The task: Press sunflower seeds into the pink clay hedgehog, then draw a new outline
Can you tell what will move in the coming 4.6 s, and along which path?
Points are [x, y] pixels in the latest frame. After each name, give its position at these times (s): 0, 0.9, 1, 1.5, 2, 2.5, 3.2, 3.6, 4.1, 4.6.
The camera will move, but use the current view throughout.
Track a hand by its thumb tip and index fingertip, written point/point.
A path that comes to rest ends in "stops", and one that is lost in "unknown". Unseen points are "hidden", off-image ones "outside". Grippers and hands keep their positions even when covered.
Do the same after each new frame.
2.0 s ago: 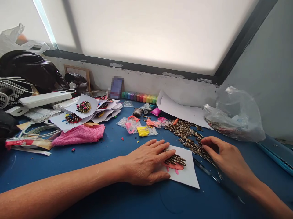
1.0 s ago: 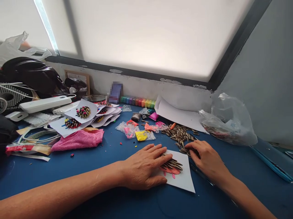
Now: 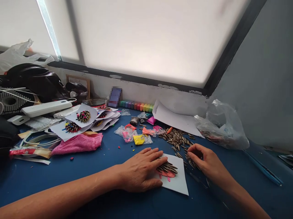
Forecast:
striped sunflower seed: [188, 153] [176, 171] [175, 172] [172, 173] [173, 173] [173, 172] [174, 175] hidden hidden hidden
striped sunflower seed: hidden hidden hidden hidden hidden hidden hidden hidden [178, 145] [173, 173]
left hand: [163, 187]/[170, 160] [163, 187]/[174, 165] [163, 187]/[174, 165] [162, 186]/[175, 167] [163, 185]/[175, 169] [162, 185]/[174, 170] [162, 187]/[173, 163] stops
right hand: [187, 151]/[188, 157] [179, 172]/[179, 180] [179, 173]/[178, 180] [177, 173]/[174, 179] [177, 174]/[174, 179] [179, 174]/[174, 179] [186, 165]/[187, 173] [187, 150]/[184, 150] [183, 145]/[180, 147] [175, 172]/[174, 178]

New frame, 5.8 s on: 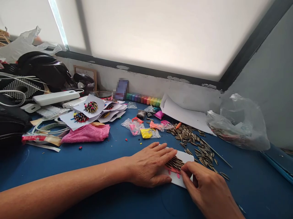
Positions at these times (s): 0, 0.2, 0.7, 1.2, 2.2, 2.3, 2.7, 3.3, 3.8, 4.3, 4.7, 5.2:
striped sunflower seed: hidden hidden hidden hidden hidden hidden [189, 152] [194, 152] [179, 171] [175, 169] [174, 169] hidden
right hand: [183, 170]/[183, 178] [182, 169]/[183, 178] [182, 169]/[181, 176] [184, 172]/[181, 174] [195, 152]/[192, 154] [194, 152]/[190, 153] [193, 151]/[189, 154] [197, 151]/[196, 158] [183, 170]/[180, 175] [180, 169]/[175, 172] [180, 170]/[176, 176] [186, 164]/[185, 169]

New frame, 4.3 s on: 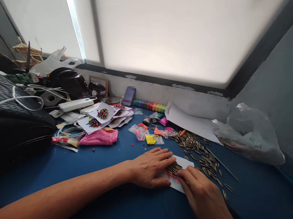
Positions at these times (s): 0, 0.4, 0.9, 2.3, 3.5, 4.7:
white card with clay hedgehog: [176, 172] [176, 172] [176, 172] [181, 169] [175, 173] [175, 171]
right hand: [181, 177]/[176, 179] [181, 177]/[177, 184] [186, 172]/[186, 177] [193, 172]/[188, 174] [199, 173]/[187, 164] [200, 174]/[186, 164]

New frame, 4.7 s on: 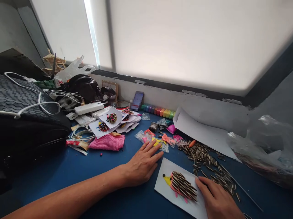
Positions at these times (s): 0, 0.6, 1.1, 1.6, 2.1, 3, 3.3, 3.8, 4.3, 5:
left hand: [155, 164]/[164, 154] [157, 165]/[163, 155] [165, 174]/[172, 161] [175, 191]/[181, 169] [171, 189]/[179, 169] [168, 183]/[178, 171] [168, 183]/[178, 171] [168, 183]/[178, 172] [168, 183]/[178, 172] [168, 184]/[176, 173]
right hand: [212, 196]/[195, 180] [212, 194]/[193, 178] [212, 197]/[193, 179] [210, 197]/[192, 179] [202, 188]/[194, 179] [177, 167]/[176, 174] [177, 167]/[178, 174] [176, 166]/[179, 174] [177, 166]/[178, 174] [183, 169]/[185, 179]

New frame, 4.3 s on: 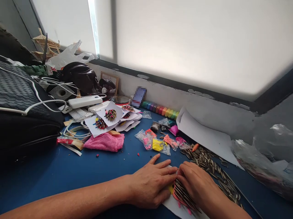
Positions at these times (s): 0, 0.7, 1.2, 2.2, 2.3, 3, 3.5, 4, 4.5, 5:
left hand: [172, 194]/[183, 181] [172, 195]/[181, 182] [172, 195]/[182, 183] [171, 195]/[182, 182] [171, 195]/[182, 183] [171, 195]/[181, 183] [171, 193]/[180, 183] [170, 195]/[182, 181] [173, 195]/[181, 176] [167, 179]/[169, 183]
right hand: [180, 173]/[181, 182] [187, 177]/[189, 188] [186, 175]/[190, 188] [185, 177]/[189, 187] [185, 176]/[188, 186] [188, 177]/[185, 184] [186, 178]/[184, 186] [190, 178]/[184, 182] [206, 193]/[199, 192] [207, 194]/[197, 189]

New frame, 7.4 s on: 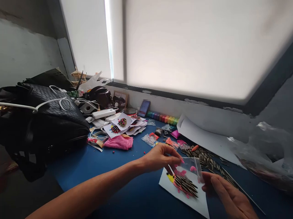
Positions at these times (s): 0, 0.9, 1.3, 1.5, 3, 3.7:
small clear bag of pink clay: [190, 168] [187, 184] [183, 173] [181, 167] [169, 154] [169, 151]
left hand: [188, 163]/[183, 165] [190, 176]/[182, 174] [186, 169]/[179, 167] [186, 164]/[182, 164] [179, 158]/[173, 155] [173, 151]/[170, 148]
right hand: [211, 176]/[198, 175] [196, 183]/[192, 191] [190, 178]/[186, 185] [186, 169]/[187, 178] [174, 159]/[172, 155] [180, 153]/[179, 150]

